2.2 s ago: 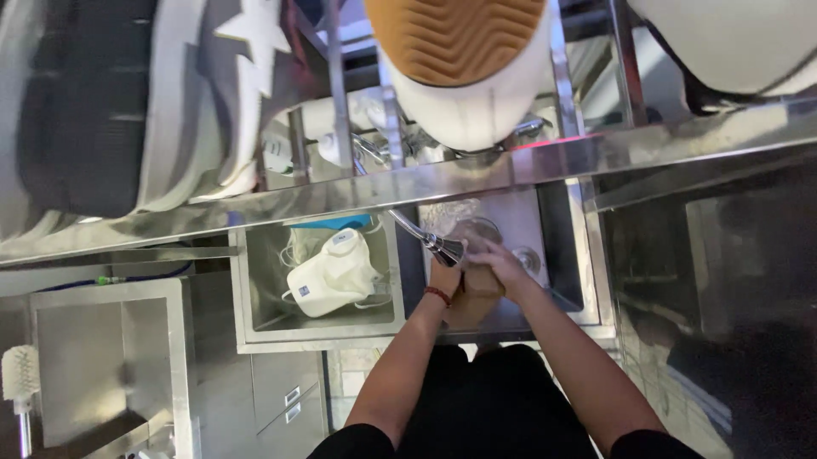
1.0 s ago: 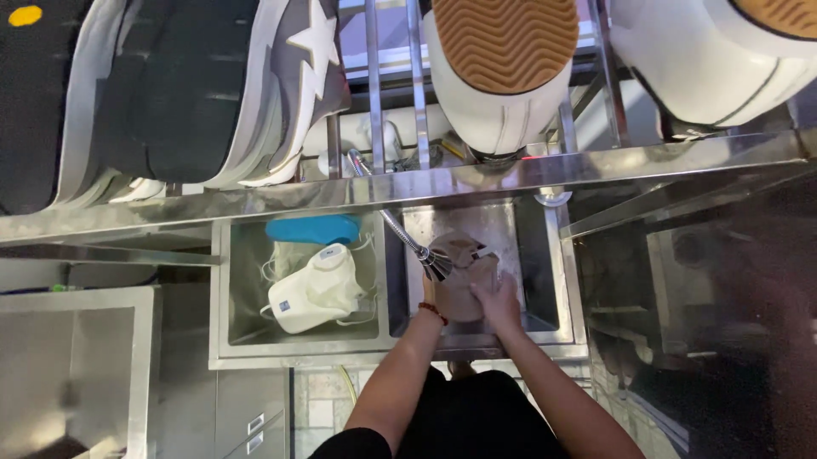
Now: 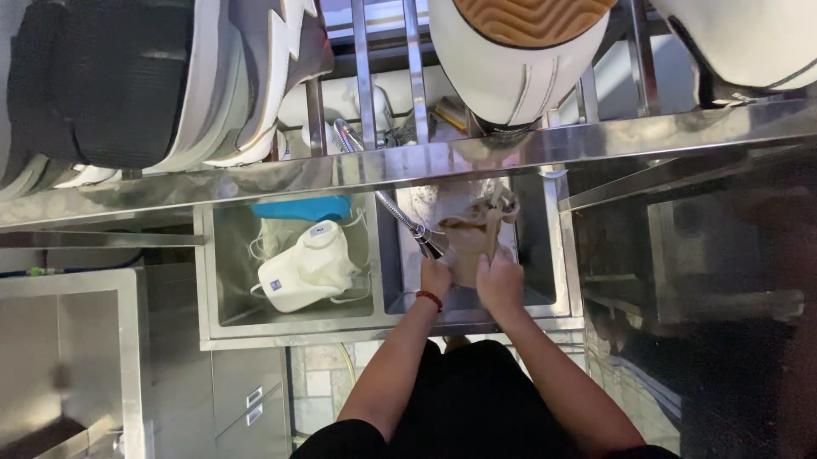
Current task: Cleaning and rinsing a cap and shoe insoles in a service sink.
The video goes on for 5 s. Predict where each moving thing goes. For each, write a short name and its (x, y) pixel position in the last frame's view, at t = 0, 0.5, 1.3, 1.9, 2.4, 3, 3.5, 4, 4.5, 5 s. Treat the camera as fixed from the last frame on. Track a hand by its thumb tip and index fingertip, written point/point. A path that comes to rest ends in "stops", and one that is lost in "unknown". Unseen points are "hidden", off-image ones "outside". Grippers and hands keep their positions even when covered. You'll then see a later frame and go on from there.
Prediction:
tan baseball cap: (470, 246) (473, 253) (481, 267) (494, 278) (510, 284) (507, 281) (506, 281) (476, 302) (468, 302) (506, 310)
left hand: (444, 259)/(450, 254) (444, 263)/(448, 272) (427, 235)/(439, 234) (447, 250)/(454, 245) (449, 245)/(448, 243) (433, 240)/(441, 242) (428, 239)/(436, 245) (455, 261)/(452, 256) (422, 252)/(430, 250) (464, 255)/(467, 254)
right hand: (482, 255)/(488, 248) (487, 263)/(495, 253) (511, 280)/(512, 275) (526, 285)/(527, 277) (550, 295)/(549, 286) (550, 292)/(550, 285) (546, 292)/(543, 286) (505, 298)/(498, 293) (497, 299)/(486, 294) (535, 302)/(525, 300)

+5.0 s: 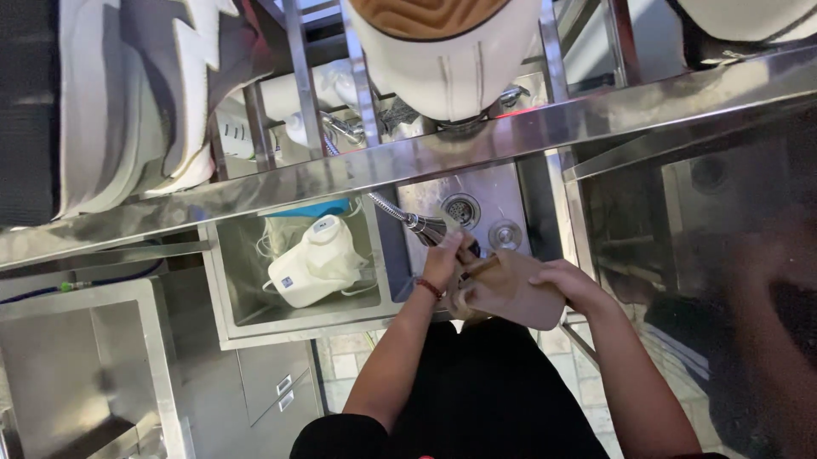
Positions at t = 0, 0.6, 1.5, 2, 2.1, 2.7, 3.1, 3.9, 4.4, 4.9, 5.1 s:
tan baseball cap: (504, 287) (470, 261) (460, 216) (465, 232) (466, 224) (443, 226) (427, 237) (474, 235) (462, 236) (496, 224) (510, 218)
left hand: (459, 234)/(462, 232) (395, 209)/(405, 207) (407, 220)/(402, 210) (416, 242)/(425, 217) (418, 238)/(428, 221) (379, 219)/(389, 204) (365, 243)/(379, 225) (431, 246)/(445, 225) (402, 229)/(413, 215) (463, 232)/(448, 225) (459, 227)/(443, 220)
right hand: (533, 277)/(524, 275) (503, 242)/(496, 238) (499, 201)/(496, 193) (506, 226)/(507, 218) (513, 219)/(514, 212) (489, 228)/(485, 224) (484, 236)/(481, 233) (527, 236)/(520, 227) (505, 241)/(500, 220) (532, 239)/(535, 213) (558, 239)/(566, 216)

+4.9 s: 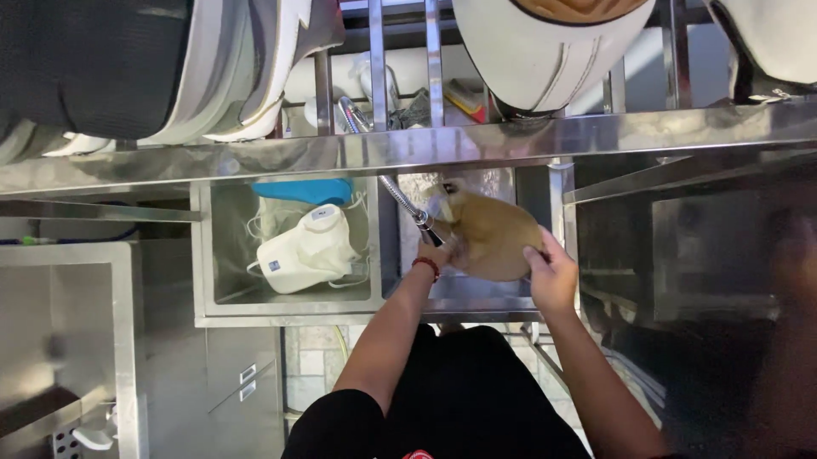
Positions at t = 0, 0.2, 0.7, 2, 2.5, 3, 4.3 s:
tan baseball cap: (490, 233) (505, 229) (527, 228) (465, 232) (454, 256) (444, 235) (539, 278)
left hand: (454, 239)/(440, 231) (452, 233)/(438, 225) (459, 236)/(449, 223) (426, 211)/(449, 205) (427, 228)/(440, 218) (436, 221)/(444, 213) (450, 234)/(448, 235)
right hand: (526, 251)/(532, 226) (551, 253)/(561, 232) (576, 258)/(588, 236) (495, 274)/(491, 256) (447, 218)/(458, 192) (449, 228)/(461, 202) (588, 282)/(573, 283)

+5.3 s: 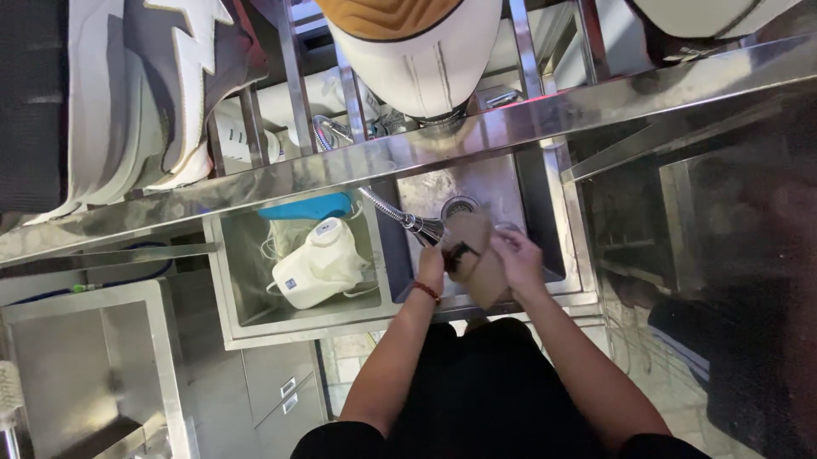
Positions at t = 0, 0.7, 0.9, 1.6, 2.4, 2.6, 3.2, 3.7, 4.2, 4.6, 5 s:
tan baseball cap: (474, 255) (450, 236) (450, 231) (456, 239) (434, 248) (435, 246) (485, 222) (493, 221) (473, 219) (453, 215) (487, 235)
left hand: (440, 241)/(446, 247) (404, 223)/(402, 215) (411, 225)/(415, 219) (421, 235)/(423, 228) (393, 245)/(402, 240) (394, 243)/(402, 240) (437, 227)/(443, 222) (433, 208)/(437, 198) (404, 203)/(406, 197) (391, 202)/(395, 192) (428, 244)/(434, 234)
right hand: (495, 239)/(496, 233) (501, 210)/(471, 209) (488, 212)/(463, 208) (480, 258)/(472, 241) (482, 230)/(488, 219) (480, 223)/(480, 206) (536, 208)/(533, 191) (555, 214)/(554, 196) (541, 216)/(538, 197) (523, 210)/(521, 192) (554, 210)/(553, 197)

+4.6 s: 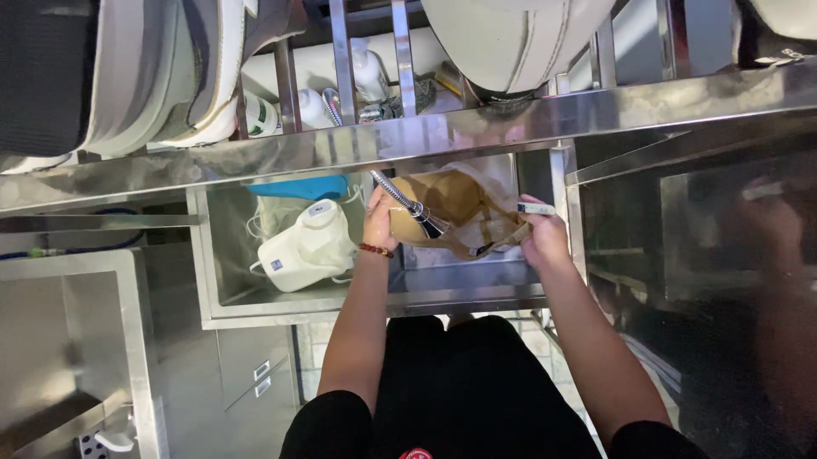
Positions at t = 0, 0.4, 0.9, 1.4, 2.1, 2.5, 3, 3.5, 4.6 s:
tan baseball cap: (453, 212) (485, 234) (458, 248) (423, 267) (402, 257) (402, 255) (454, 251) (465, 223) (418, 264)
left hand: (390, 193)/(395, 183) (424, 239)/(431, 229) (394, 250)/(402, 242) (384, 254)/(395, 245) (341, 248)/(342, 231) (342, 250)/(343, 234) (413, 243)/(417, 233) (420, 219)/(425, 218) (389, 254)/(394, 252)
right hand: (524, 211)/(523, 194) (554, 215)/(554, 201) (530, 235)/(520, 226) (456, 243)/(459, 229) (448, 224)/(452, 227) (454, 225)/(449, 225) (512, 205)/(506, 197) (531, 194)/(530, 192) (450, 225)/(449, 230)

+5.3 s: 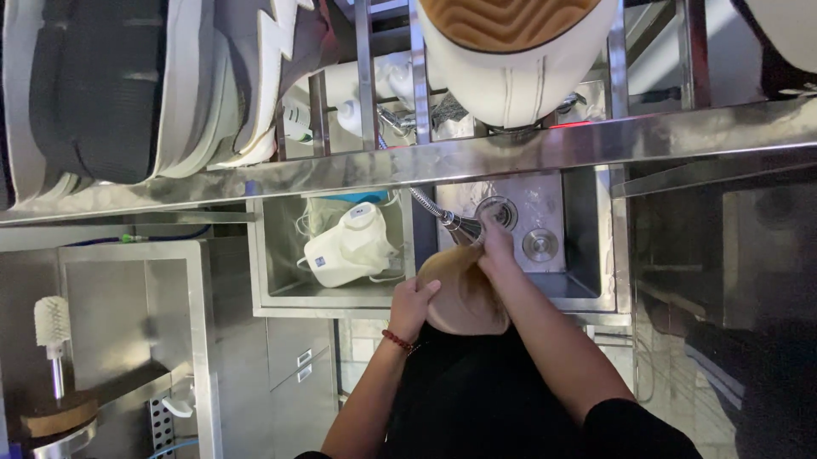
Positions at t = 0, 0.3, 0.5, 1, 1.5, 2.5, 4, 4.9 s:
tan baseball cap: (462, 288) (456, 292) (450, 293) (437, 283) (444, 276) (483, 247) (474, 243) (512, 242)
left hand: (437, 282)/(439, 280) (427, 287)/(429, 288) (418, 290)/(422, 284) (401, 281)/(407, 274) (408, 273)/(415, 268) (451, 240)/(455, 241) (432, 238)/(445, 233) (469, 243)/(476, 230)
right hand: (481, 212)/(479, 206) (486, 208)/(482, 205) (495, 204)/(488, 207) (508, 204)/(502, 203) (500, 223)/(507, 208) (480, 235)/(479, 245) (502, 229)/(500, 228) (556, 240)/(557, 228)

